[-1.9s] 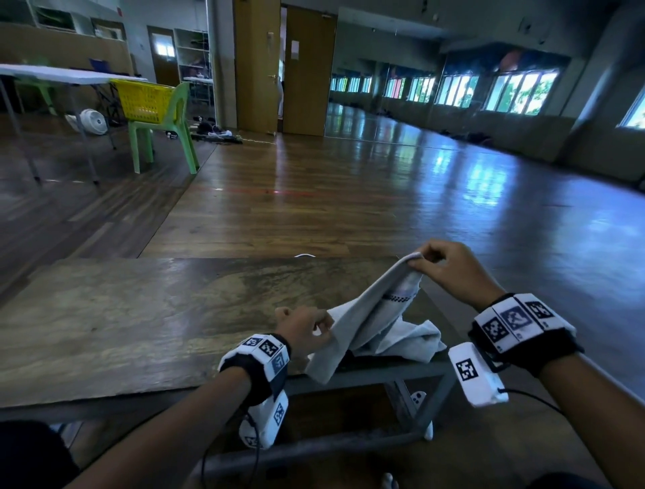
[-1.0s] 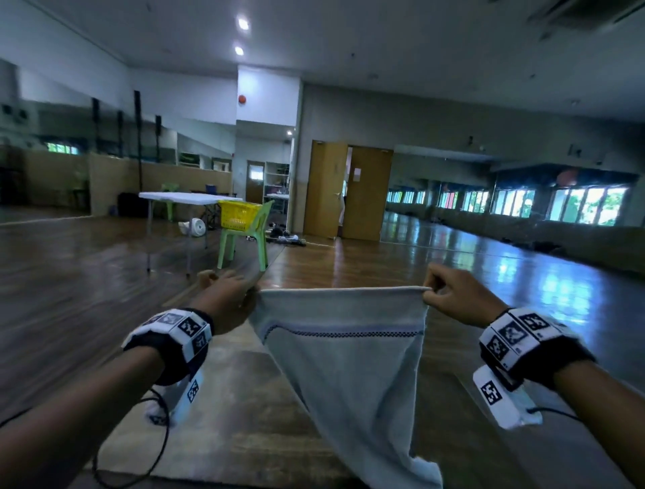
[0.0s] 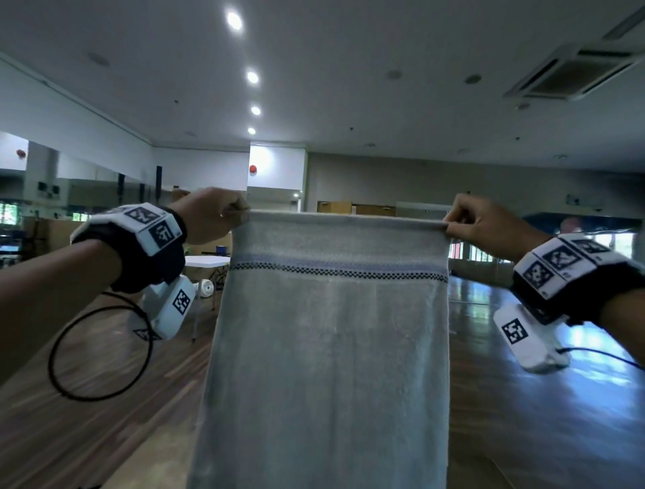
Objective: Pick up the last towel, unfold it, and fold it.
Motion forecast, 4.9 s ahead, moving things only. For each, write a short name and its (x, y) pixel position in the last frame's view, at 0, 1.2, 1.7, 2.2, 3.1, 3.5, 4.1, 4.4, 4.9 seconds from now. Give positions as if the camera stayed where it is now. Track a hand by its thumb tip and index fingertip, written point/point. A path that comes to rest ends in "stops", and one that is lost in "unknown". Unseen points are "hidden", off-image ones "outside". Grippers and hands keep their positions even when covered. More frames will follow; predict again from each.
white towel with checkered and purple stripe: (331, 378) (329, 411) outside outside outside outside outside (332, 438) outside
left hand: (246, 216)/(244, 220) (247, 291)/(253, 291) outside (255, 488)/outside outside (251, 488)/(248, 485) (251, 456)/(246, 455) (258, 363)/(256, 362) outside
right hand: (444, 230)/(448, 228) (412, 301)/(418, 303) outside outside outside outside (433, 469)/(423, 470) (422, 379)/(414, 376) outside

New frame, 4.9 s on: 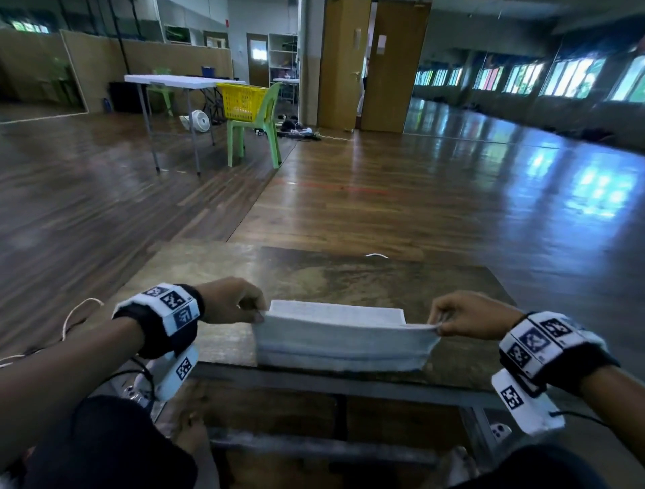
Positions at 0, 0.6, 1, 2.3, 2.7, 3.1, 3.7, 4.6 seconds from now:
white towel with checkered and purple stripe: (343, 337) (338, 338) (337, 340) (339, 336) (344, 265) (339, 303) (339, 304) (343, 323)
left hand: (262, 316)/(261, 314) (272, 305)/(273, 304) (277, 303)/(277, 302) (282, 303)/(281, 298) (278, 260)/(279, 254) (273, 310)/(276, 302) (272, 312)/(275, 312) (277, 325)/(269, 326)
right hand: (435, 333)/(434, 330) (406, 319)/(401, 316) (400, 315)/(397, 314) (399, 315)/(397, 311) (413, 274)/(411, 264) (411, 326)/(407, 321) (413, 327)/(405, 327) (376, 323)/(369, 337)

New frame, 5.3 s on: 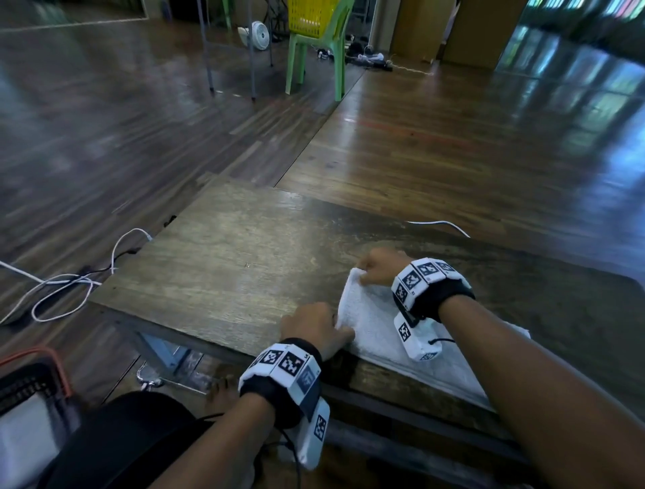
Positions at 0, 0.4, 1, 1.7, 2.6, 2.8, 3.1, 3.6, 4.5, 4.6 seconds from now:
white towel with checkered and purple stripe: (413, 338) (399, 316) (417, 332) (421, 335) (428, 363) (436, 377) (434, 378) (439, 377) stops
left hand: (351, 328)/(333, 328) (360, 280)/(356, 267) (428, 397)/(434, 377) (429, 406)/(443, 392) (412, 335)/(390, 339) (413, 348)/(400, 356) (421, 325)/(423, 319) (414, 321)/(412, 318) (408, 308)/(406, 314) (408, 311)/(405, 314)
right hand: (361, 276)/(367, 275) (416, 238)/(413, 234) (467, 321)/(467, 319) (475, 328)/(474, 326) (480, 362)/(466, 357) (478, 350)/(460, 342) (479, 347)/(475, 338) (480, 339)/(481, 338) (471, 332)/(460, 326) (474, 336)/(461, 326)

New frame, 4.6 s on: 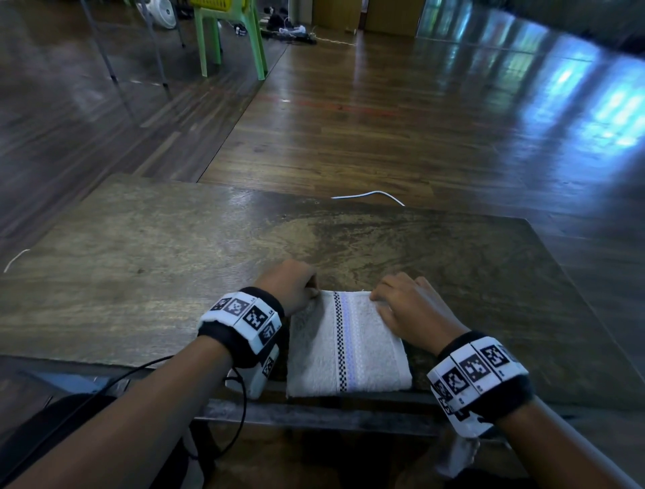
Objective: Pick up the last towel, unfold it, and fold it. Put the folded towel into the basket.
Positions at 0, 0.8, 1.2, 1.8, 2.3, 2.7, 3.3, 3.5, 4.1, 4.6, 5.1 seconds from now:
white towel with checkered and purple stripe: (348, 342) (353, 340) (353, 341) (346, 339) (346, 341) (341, 348) (370, 386) (400, 379) outside hidden outside
left hand: (314, 288)/(312, 291) (349, 320)/(340, 291) (343, 322)/(332, 285) (293, 296)/(291, 292) (301, 328)/(284, 343) (301, 328)/(287, 340) (290, 371)/(293, 340) (259, 364)/(274, 304) unknown
right hand: (375, 300)/(367, 292) (371, 313)/(368, 286) (367, 328)/(373, 292) (393, 317)/(395, 317) (379, 331)/(402, 346) (377, 336)/(376, 330) (442, 375)/(426, 357) (521, 348)/(489, 335) outside unknown

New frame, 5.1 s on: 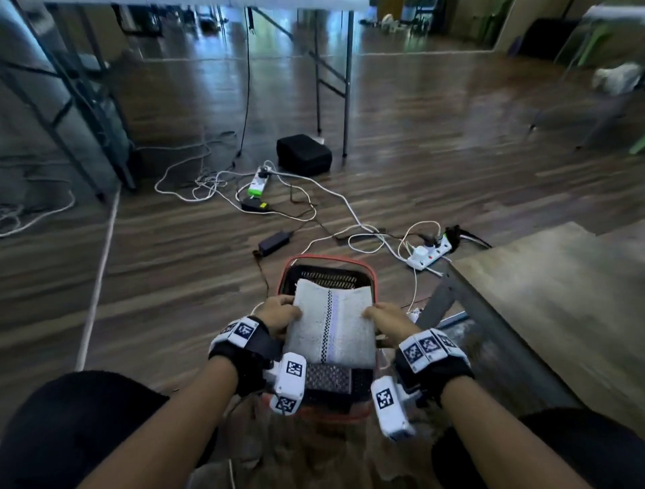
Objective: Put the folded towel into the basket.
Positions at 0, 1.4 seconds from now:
white towel with checkered and purple stripe: (333, 324) (325, 304)
left hand: (296, 315)/(307, 303) (304, 293)/(300, 283)
right hand: (363, 316)/(357, 318) (346, 293)/(353, 284)

